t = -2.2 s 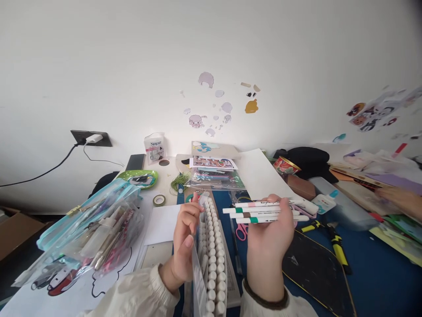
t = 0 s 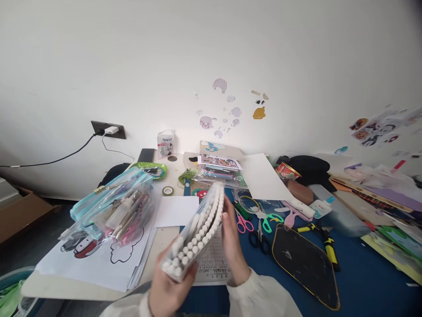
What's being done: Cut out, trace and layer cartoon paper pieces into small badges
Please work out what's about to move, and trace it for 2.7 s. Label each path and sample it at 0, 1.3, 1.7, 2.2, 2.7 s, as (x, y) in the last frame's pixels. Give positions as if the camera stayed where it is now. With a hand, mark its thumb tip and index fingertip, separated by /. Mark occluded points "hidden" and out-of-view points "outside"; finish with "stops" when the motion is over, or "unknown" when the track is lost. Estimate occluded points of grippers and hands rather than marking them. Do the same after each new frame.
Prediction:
clear plastic pack of white markers: (196, 233) (214, 234) (216, 243) (214, 242) (212, 240)
left hand: (197, 263)/(195, 233) (194, 256)/(188, 234) (196, 260)/(191, 239) (194, 266)/(191, 237) (194, 254)/(189, 240)
right hand: (223, 214)/(225, 194) (228, 254)/(227, 236) (229, 260)/(228, 238) (226, 261)/(223, 236) (234, 247)/(239, 221)

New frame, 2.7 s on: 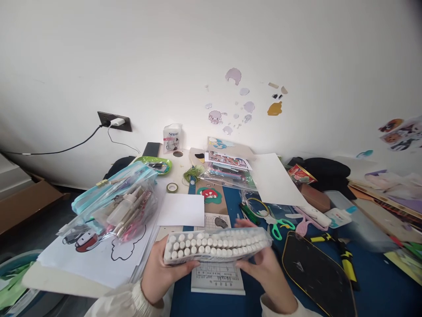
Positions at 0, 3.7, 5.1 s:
clear plastic pack of white markers: (218, 246) (230, 268) (221, 251)
left hand: (198, 260)/(192, 244) (199, 288)/(198, 255) (199, 266)/(194, 242)
right hand: (241, 256)/(248, 228) (244, 267)/(242, 235) (261, 276)/(256, 243)

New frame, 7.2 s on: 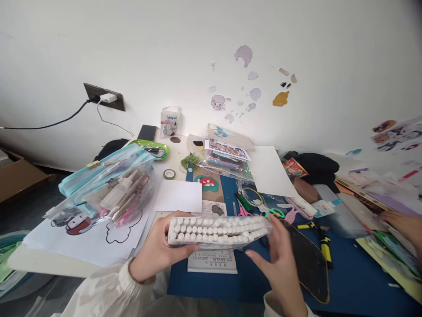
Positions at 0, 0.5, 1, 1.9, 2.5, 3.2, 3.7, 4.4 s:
clear plastic pack of white markers: (218, 232) (212, 227) (213, 230) (212, 229) (209, 230) (212, 231) (211, 230) (217, 237)
left hand: (199, 247)/(197, 223) (194, 242)/(188, 217) (194, 242)/(185, 222) (191, 242)/(186, 222) (194, 241)/(187, 224) (196, 237)/(185, 220) (192, 210)/(185, 198) (193, 220)/(193, 223)
right hand: (245, 245)/(259, 221) (229, 244)/(232, 224) (234, 274)/(222, 259) (178, 270)/(179, 229) (251, 242)/(253, 230) (236, 235)/(235, 215) (239, 217)/(240, 201) (255, 216)/(251, 219)

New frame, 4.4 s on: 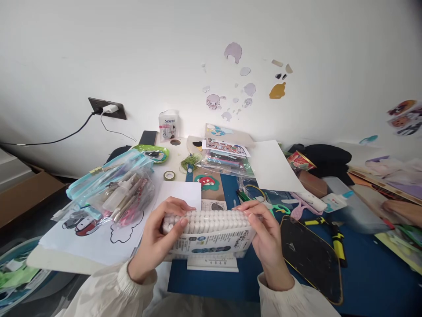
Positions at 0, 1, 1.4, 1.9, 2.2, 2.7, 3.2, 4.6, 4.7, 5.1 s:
clear plastic pack of white markers: (209, 234) (209, 235) (212, 238) (212, 238) (212, 238) (211, 235) (200, 231) (200, 232) (202, 231) (209, 230)
left hand: (184, 218)/(183, 221) (181, 222)/(180, 226) (173, 224)/(183, 225) (176, 226)/(185, 224) (174, 229)/(187, 225) (191, 233)/(185, 219) (193, 237)/(184, 216) (192, 244)/(181, 235) (190, 238)/(180, 235) (190, 232)/(183, 232)
right hand: (249, 212)/(245, 216) (247, 222)/(247, 222) (254, 223)/(248, 222) (253, 223)/(249, 223) (254, 222)/(248, 222) (232, 225)/(229, 218) (218, 230)/(216, 221) (214, 230)/(218, 237) (226, 228)/(232, 236) (256, 224)/(252, 230)

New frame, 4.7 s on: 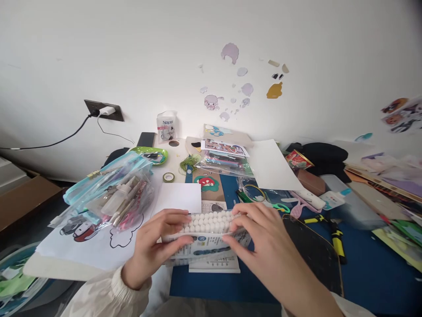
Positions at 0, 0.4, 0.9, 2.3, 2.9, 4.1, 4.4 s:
clear plastic pack of white markers: (204, 234) (211, 233) (217, 234) (224, 233) (237, 229) (217, 229) (216, 229)
left hand: (192, 242)/(182, 239) (192, 235)/(185, 236) (193, 241)/(188, 239) (213, 242)/(211, 239) (218, 240)/(251, 226) (211, 235)/(222, 214) (216, 233)/(223, 219)
right hand: (228, 230)/(234, 238) (258, 225)/(254, 232) (264, 233)/(256, 235) (266, 230)/(261, 237) (263, 228)/(259, 233) (228, 229)/(221, 232) (228, 228)/(223, 232)

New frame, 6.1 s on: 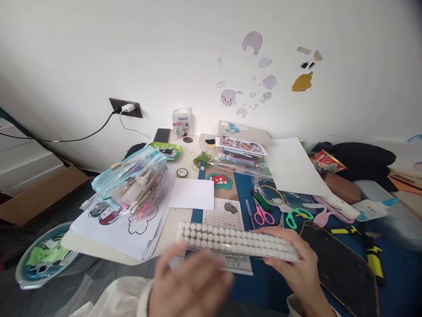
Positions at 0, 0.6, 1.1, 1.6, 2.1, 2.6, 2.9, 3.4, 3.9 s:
clear plastic pack of white markers: (236, 243) (232, 248) (237, 242) (245, 242) (232, 241) (220, 244) (210, 248) (214, 243) (209, 247)
small roll of green tape: (182, 173) (182, 173) (182, 173) (182, 173) (182, 173) (182, 173) (179, 174) (195, 182) (216, 200)
left hand: (226, 285)/(237, 286) (214, 256)/(197, 229) (221, 249)/(220, 227) (239, 250)/(239, 237) (235, 227)/(222, 221) (210, 207)/(207, 216) (209, 208)/(209, 216) (202, 204)/(207, 208) (208, 203)/(213, 201)
right hand: (264, 255)/(262, 234) (251, 259)/(264, 233) (252, 256)/(265, 233) (283, 282)/(282, 220) (237, 229)/(245, 218) (201, 198)/(203, 195) (177, 180)/(178, 175) (197, 185)/(192, 186) (218, 209)/(212, 205)

